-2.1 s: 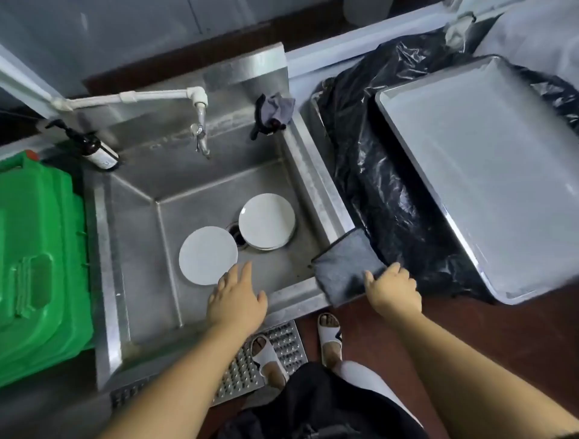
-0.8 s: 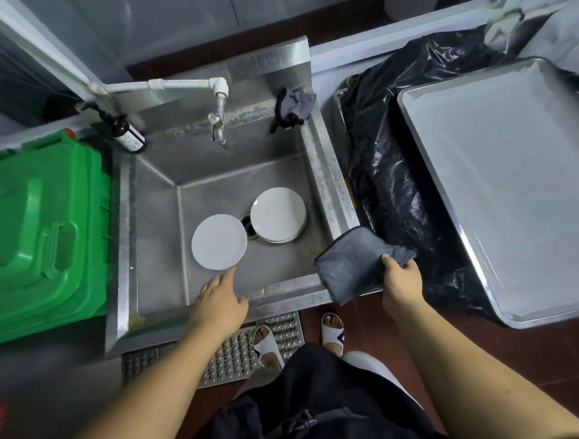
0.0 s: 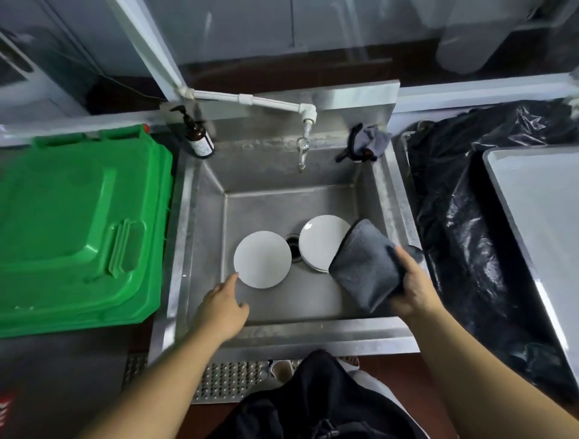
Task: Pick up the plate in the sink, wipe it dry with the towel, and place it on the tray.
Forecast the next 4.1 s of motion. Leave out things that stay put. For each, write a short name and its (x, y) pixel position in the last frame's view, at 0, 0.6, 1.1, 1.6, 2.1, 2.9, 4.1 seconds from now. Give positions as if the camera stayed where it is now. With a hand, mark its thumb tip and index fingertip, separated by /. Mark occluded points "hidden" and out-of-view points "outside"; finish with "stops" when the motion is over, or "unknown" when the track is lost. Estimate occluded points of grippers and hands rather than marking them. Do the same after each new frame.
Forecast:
gray towel: (369, 265) (335, 260) (327, 262) (318, 258) (311, 266) (307, 258) (264, 204)
white round plate: (262, 259) (262, 259) (262, 259) (262, 259) (263, 258) (249, 251) (284, 228)
left hand: (242, 300)/(235, 268) (228, 294)/(224, 267) (246, 284)/(241, 269) (240, 275)/(234, 276) (240, 274)/(240, 278) (236, 261)/(234, 258) (259, 251)/(262, 219)
right hand: (391, 247)/(378, 250) (338, 254)/(331, 258) (337, 261)/(332, 258) (329, 251)/(319, 249) (318, 260)/(310, 260) (311, 250)/(309, 253) (278, 211)/(263, 181)

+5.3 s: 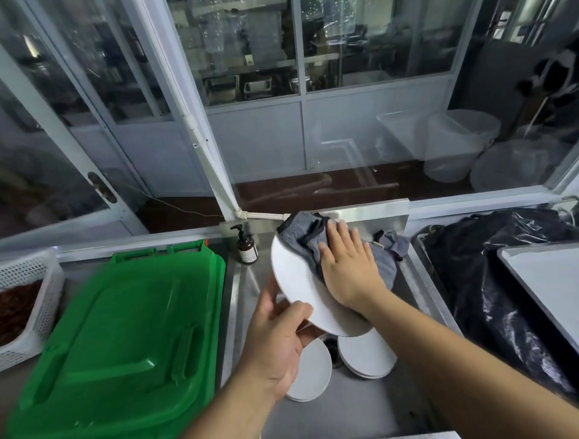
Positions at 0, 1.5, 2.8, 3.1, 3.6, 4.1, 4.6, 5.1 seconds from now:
gray towel: (327, 246) (364, 259) (373, 281) (381, 274) (362, 292) (363, 277) (366, 277) (352, 276)
white round plate: (318, 282) (330, 279) (330, 262) (336, 287) (322, 274) (319, 281) (322, 282) (308, 269)
left hand: (313, 310)/(302, 267) (301, 267)/(306, 280) (316, 277)/(330, 297) (294, 250)/(311, 257) (320, 282)/(327, 273) (279, 255)/(311, 258) (284, 248)/(303, 249) (274, 265)/(296, 258)
right hand: (322, 243)/(330, 220) (358, 243)/(355, 250) (368, 269)/(354, 275) (374, 258)/(371, 265) (361, 276)/(348, 279) (358, 261)/(349, 268) (363, 261)/(354, 269) (348, 261)/(342, 270)

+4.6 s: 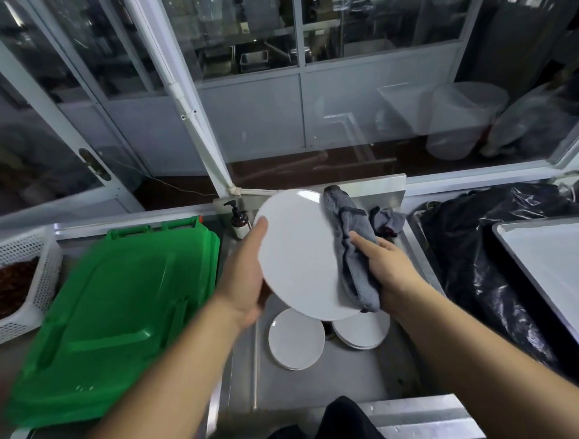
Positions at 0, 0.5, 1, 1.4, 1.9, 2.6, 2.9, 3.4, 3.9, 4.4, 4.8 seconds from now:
gray towel: (354, 249) (340, 248) (346, 239) (340, 250) (287, 233) (356, 197) (349, 274) (344, 298) (357, 276) (368, 264) (374, 262)
white round plate: (309, 254) (295, 241) (299, 240) (298, 237) (322, 242) (310, 237) (301, 239) (306, 251) (284, 254) (297, 259) (304, 264)
left hand: (266, 217)/(288, 219) (255, 234)/(280, 228) (247, 222)/(276, 218) (268, 236)/(295, 235) (275, 240)/(300, 236) (327, 272)/(303, 234) (331, 279)/(309, 236) (256, 250)/(263, 249) (244, 254)/(248, 248) (256, 257)/(263, 238) (269, 248)/(279, 241)
right hand: (350, 233)/(342, 241) (336, 233)/(331, 243) (344, 222)/(341, 232) (340, 242)/(342, 242) (286, 246)/(275, 210) (315, 194)/(297, 213) (331, 223)/(313, 228) (339, 237)/(327, 237) (387, 221)/(335, 240) (355, 240)/(338, 244) (363, 225)/(339, 235)

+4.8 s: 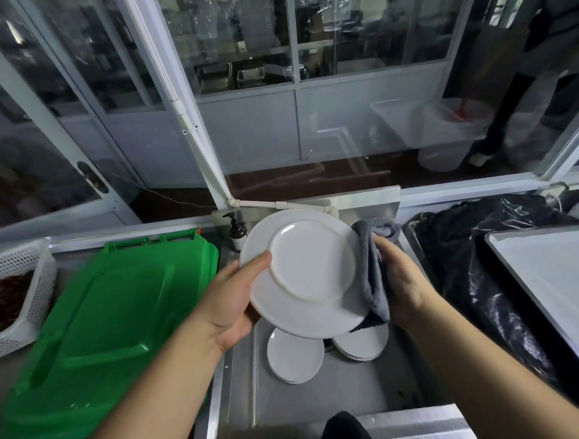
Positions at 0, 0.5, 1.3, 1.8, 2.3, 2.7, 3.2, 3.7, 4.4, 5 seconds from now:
gray towel: (374, 272) (367, 268) (376, 256) (369, 285) (352, 284) (375, 266) (364, 293) (370, 268) (380, 268) (326, 266)
white round plate: (306, 273) (310, 265) (320, 269) (320, 271) (310, 258) (328, 287) (314, 270) (319, 277) (328, 277) (314, 265)
left hand: (272, 258)/(282, 251) (281, 255)/(287, 245) (276, 231)/(285, 232) (291, 254)/(300, 248) (284, 250)/(289, 240) (283, 238)/(303, 245) (287, 257)/(292, 249) (275, 243)/(289, 240) (290, 261)/(299, 255) (303, 265)/(321, 262)
right hand: (362, 235)/(339, 245) (364, 224)/(348, 240) (366, 221)/(354, 238) (365, 241)/(347, 253) (363, 240)/(348, 256) (357, 231)/(348, 253) (364, 244)/(350, 259) (358, 227)/(353, 246) (367, 228)/(361, 246) (325, 267)/(316, 240)

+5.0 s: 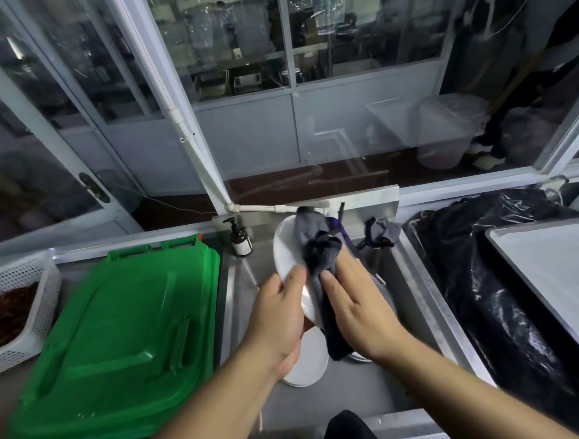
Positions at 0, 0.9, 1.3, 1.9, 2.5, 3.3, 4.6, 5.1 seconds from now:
gray towel: (324, 267) (345, 275) (360, 290) (374, 317) (431, 324) outside hidden outside
white round plate: (312, 267) (327, 258) (325, 241) (326, 263) (350, 278) (509, 380) outside outside
left hand: (301, 267)/(319, 264) (327, 296)/(311, 323) (307, 291)/(329, 253) (270, 273)/(276, 269) (309, 289)/(319, 279) (458, 340)/(473, 337) outside outside
right hand: (323, 269)/(313, 242) (354, 217)/(312, 244) (361, 216)/(333, 220) (366, 271)/(355, 267) (416, 268)/(408, 273) outside outside outside

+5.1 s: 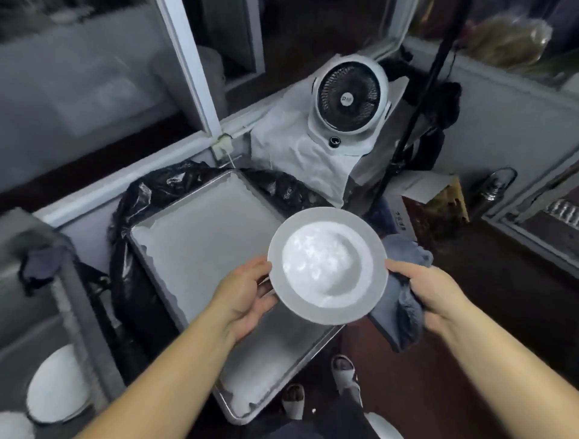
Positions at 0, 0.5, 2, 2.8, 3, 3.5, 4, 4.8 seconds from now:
gray towel: (400, 294) (326, 244) (266, 239) (272, 295) (242, 356) outside outside outside
white round plate: (327, 265) (266, 271) (230, 264) (214, 246) (214, 246) (214, 246) hidden hidden
left hand: (274, 269)/(283, 260) (232, 286)/(228, 278) (196, 278)/(190, 273) (232, 369)/(215, 353) outside outside outside outside
right hand: (381, 261)/(383, 263) (305, 235)/(309, 233) (259, 229)/(266, 232) (264, 291)/(273, 289) (232, 354)/(242, 347) outside outside outside

